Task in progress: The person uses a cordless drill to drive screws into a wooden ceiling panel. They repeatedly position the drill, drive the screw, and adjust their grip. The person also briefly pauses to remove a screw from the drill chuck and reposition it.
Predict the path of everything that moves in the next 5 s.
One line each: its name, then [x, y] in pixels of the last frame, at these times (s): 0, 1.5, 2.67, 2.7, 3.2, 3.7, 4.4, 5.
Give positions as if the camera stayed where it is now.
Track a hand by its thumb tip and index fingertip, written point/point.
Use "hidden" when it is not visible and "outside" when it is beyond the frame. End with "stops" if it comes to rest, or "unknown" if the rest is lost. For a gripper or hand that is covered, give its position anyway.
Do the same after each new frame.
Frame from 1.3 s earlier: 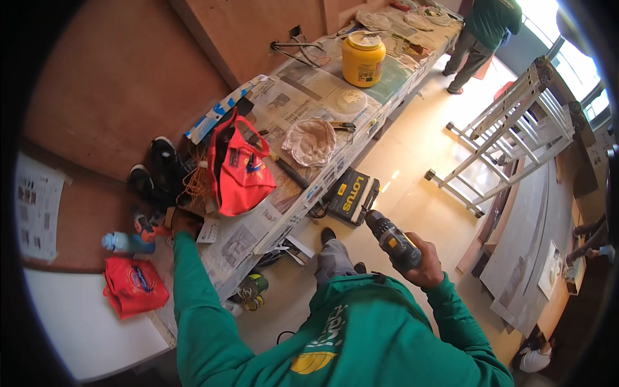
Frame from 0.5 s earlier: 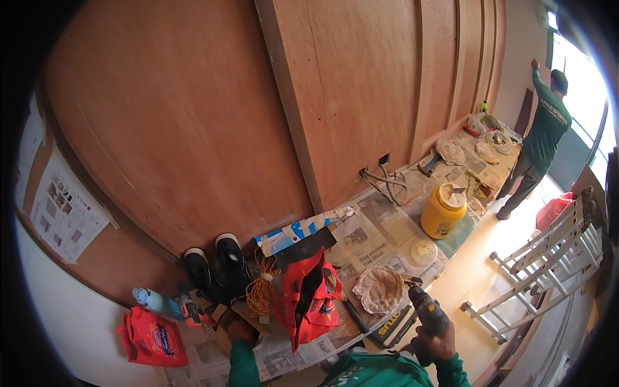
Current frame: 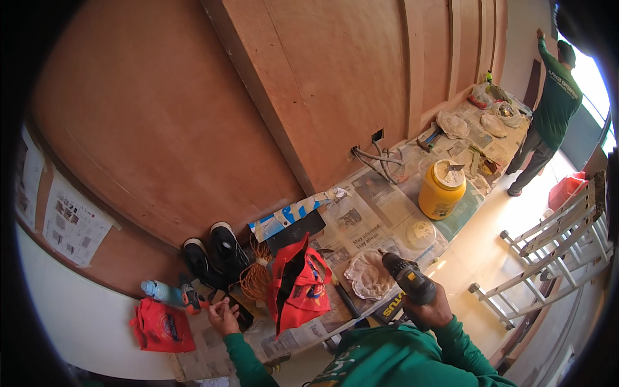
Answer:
black and yellow cordless drill: [410, 279] [404, 270] [368, 265] [367, 265] [363, 251] [348, 251] [322, 234] [314, 213]
small dark screw: hidden [351, 239] [330, 232] [330, 231] [330, 217] [333, 210] [322, 194] [319, 167]
left hand: [223, 300]/[223, 302] [344, 228]/[345, 229] [327, 225]/[328, 227] [327, 225]/[328, 227] [324, 212]/[329, 215] [329, 203]/[335, 207] [323, 187]/[325, 193] [319, 166]/[321, 171]
right hand: [404, 302]/[405, 284] [410, 284]/[407, 257] [376, 273]/[374, 249] [376, 273]/[374, 249] [370, 264]/[371, 239] [364, 266]/[360, 233] [336, 249]/[338, 217] [323, 229]/[328, 200]

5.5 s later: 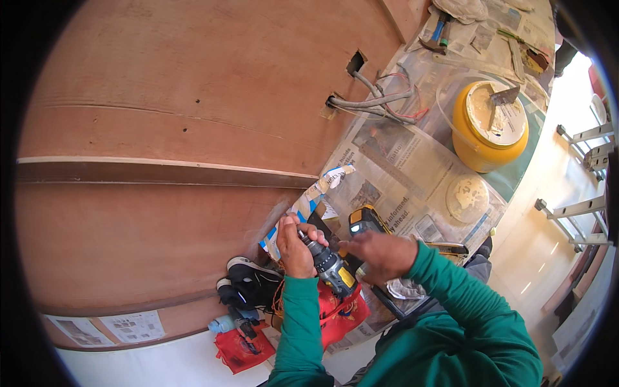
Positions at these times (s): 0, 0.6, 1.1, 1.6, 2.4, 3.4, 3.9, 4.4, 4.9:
black and yellow cordless drill: [334, 269] [329, 276] [347, 276] [362, 274] [364, 248] [354, 225] [335, 228] [330, 232] [330, 232]
flat steel ruler: [378, 176] [378, 176] [378, 176] [378, 176] hidden hidden [400, 164] [402, 158] [338, 128]
small dark screw: [289, 219] hidden hidden [293, 235] hidden hidden hidden [294, 183] [294, 183]
left hand: [286, 216]/[299, 219] [274, 237]/[284, 240] [288, 241]/[299, 242] [299, 239]/[311, 237] [311, 176]/[320, 178] [312, 167]/[317, 169] [298, 176]/[306, 179] [280, 175]/[256, 169] [274, 142]/[206, 130]
right hand: [352, 263]/[336, 245] [272, 141]/[272, 162] [274, 143]/[274, 161] [308, 164]/[321, 171] [400, 295]/[400, 289] [410, 179]/[416, 165] [404, 179]/[408, 165] [409, 169]/[405, 154] [363, 145]/[356, 135]

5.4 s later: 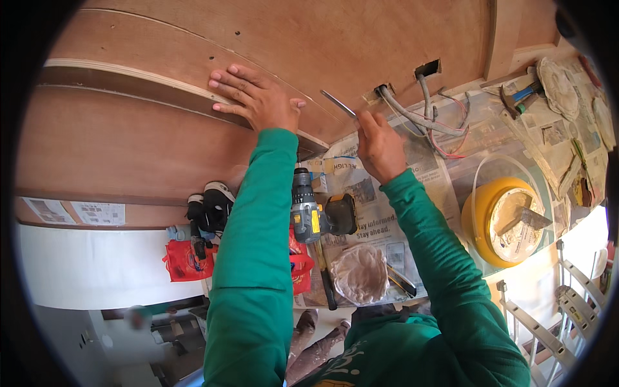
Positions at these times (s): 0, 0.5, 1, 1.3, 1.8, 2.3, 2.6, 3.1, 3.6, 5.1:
flat steel ruler: [343, 107] [311, 88] [326, 102] [346, 115] [386, 270] [438, 293] [415, 282] [356, 122] [342, 114] [440, 257]
right hand: [361, 128]/[359, 118] [335, 106]/[329, 94] [350, 118]/[343, 109] [370, 128]/[364, 119] [387, 279]/[375, 259] [410, 293]/[406, 278] [429, 290]/[430, 285] [371, 140]/[369, 127] [356, 124]/[351, 115] [428, 255]/[432, 254]

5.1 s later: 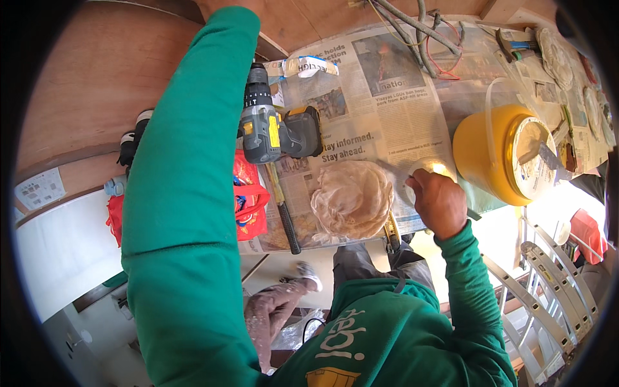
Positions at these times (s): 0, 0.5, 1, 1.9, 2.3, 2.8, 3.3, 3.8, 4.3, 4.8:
flat steel ruler: [426, 189] [388, 97] outside [347, 155] [408, 196] [422, 201] stops
left hand: outside outside outside outside outside outside outside outside outside [134, 15]/[163, 15]
right hand: [412, 184]/[416, 184] [406, 136]/[402, 96] outside [355, 179]/[348, 144] [350, 176]/[358, 166] [281, 12]/[289, 39] [267, 19]/[259, 34] [271, 11]/[261, 24] [277, 12]/[275, 25] [303, 154]/[326, 93]

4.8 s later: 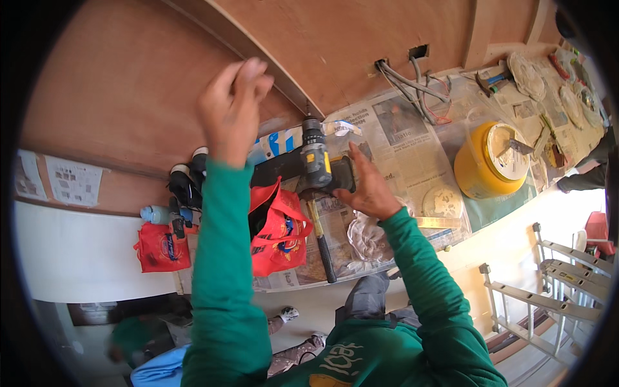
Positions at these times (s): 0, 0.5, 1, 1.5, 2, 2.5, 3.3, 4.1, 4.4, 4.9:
black and yellow cordless drill: [316, 163] [326, 158] [365, 196] [401, 192] [434, 159] [399, 154] [402, 152] [366, 172] stops
small dark screw: [308, 104] [317, 99] [334, 120] [363, 136] [404, 101] [369, 102] [379, 99] [332, 122] [331, 122] hidden
left hand: [253, 58]/[260, 67] [263, 226]/[278, 217] [327, 119]/[342, 128] [340, 144]/[344, 152] [379, 167]/[374, 168] [357, 160]/[358, 164] [328, 121]/[333, 122] [326, 114]/[332, 122] [324, 118]/[330, 125] [332, 118]/[337, 129]
right hand: [340, 191]/[356, 143] [324, 168]/[332, 157] [364, 210]/[369, 172] [398, 211]/[398, 176] [418, 181]/[424, 168] [392, 176]/[400, 155] [388, 176]/[400, 153] [369, 196]/[368, 162] [369, 195]/[369, 163] [374, 195]/[370, 163]

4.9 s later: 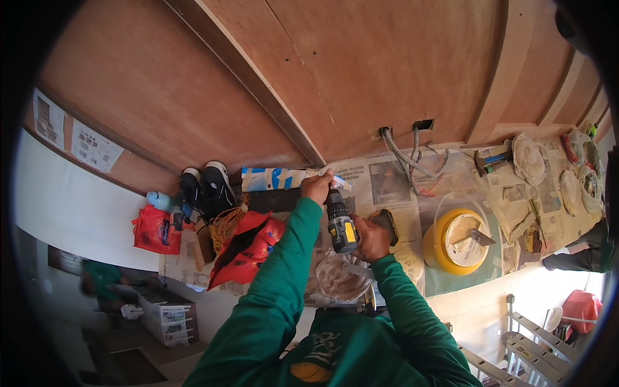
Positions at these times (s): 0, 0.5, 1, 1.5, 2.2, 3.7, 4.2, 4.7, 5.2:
black and yellow cordless drill: [341, 228] [353, 220] [343, 223] [344, 212] [343, 195] [345, 197] [345, 198] [342, 187] [344, 185]
left hand: [330, 169]/[333, 180] [338, 167]/[341, 172] [332, 168]/[336, 173] [339, 163]/[341, 165] [341, 153]/[342, 155] [338, 150]/[344, 155] [340, 151]/[343, 153] [345, 191]/[339, 176] [347, 190]/[340, 175]
right hand: [348, 244]/[351, 217] [351, 235]/[360, 210] [354, 243]/[352, 213] [357, 226]/[355, 200] [356, 209]/[354, 184] [352, 207]/[356, 190] [353, 204]/[356, 188] [351, 201]/[358, 191] [353, 200]/[361, 192]

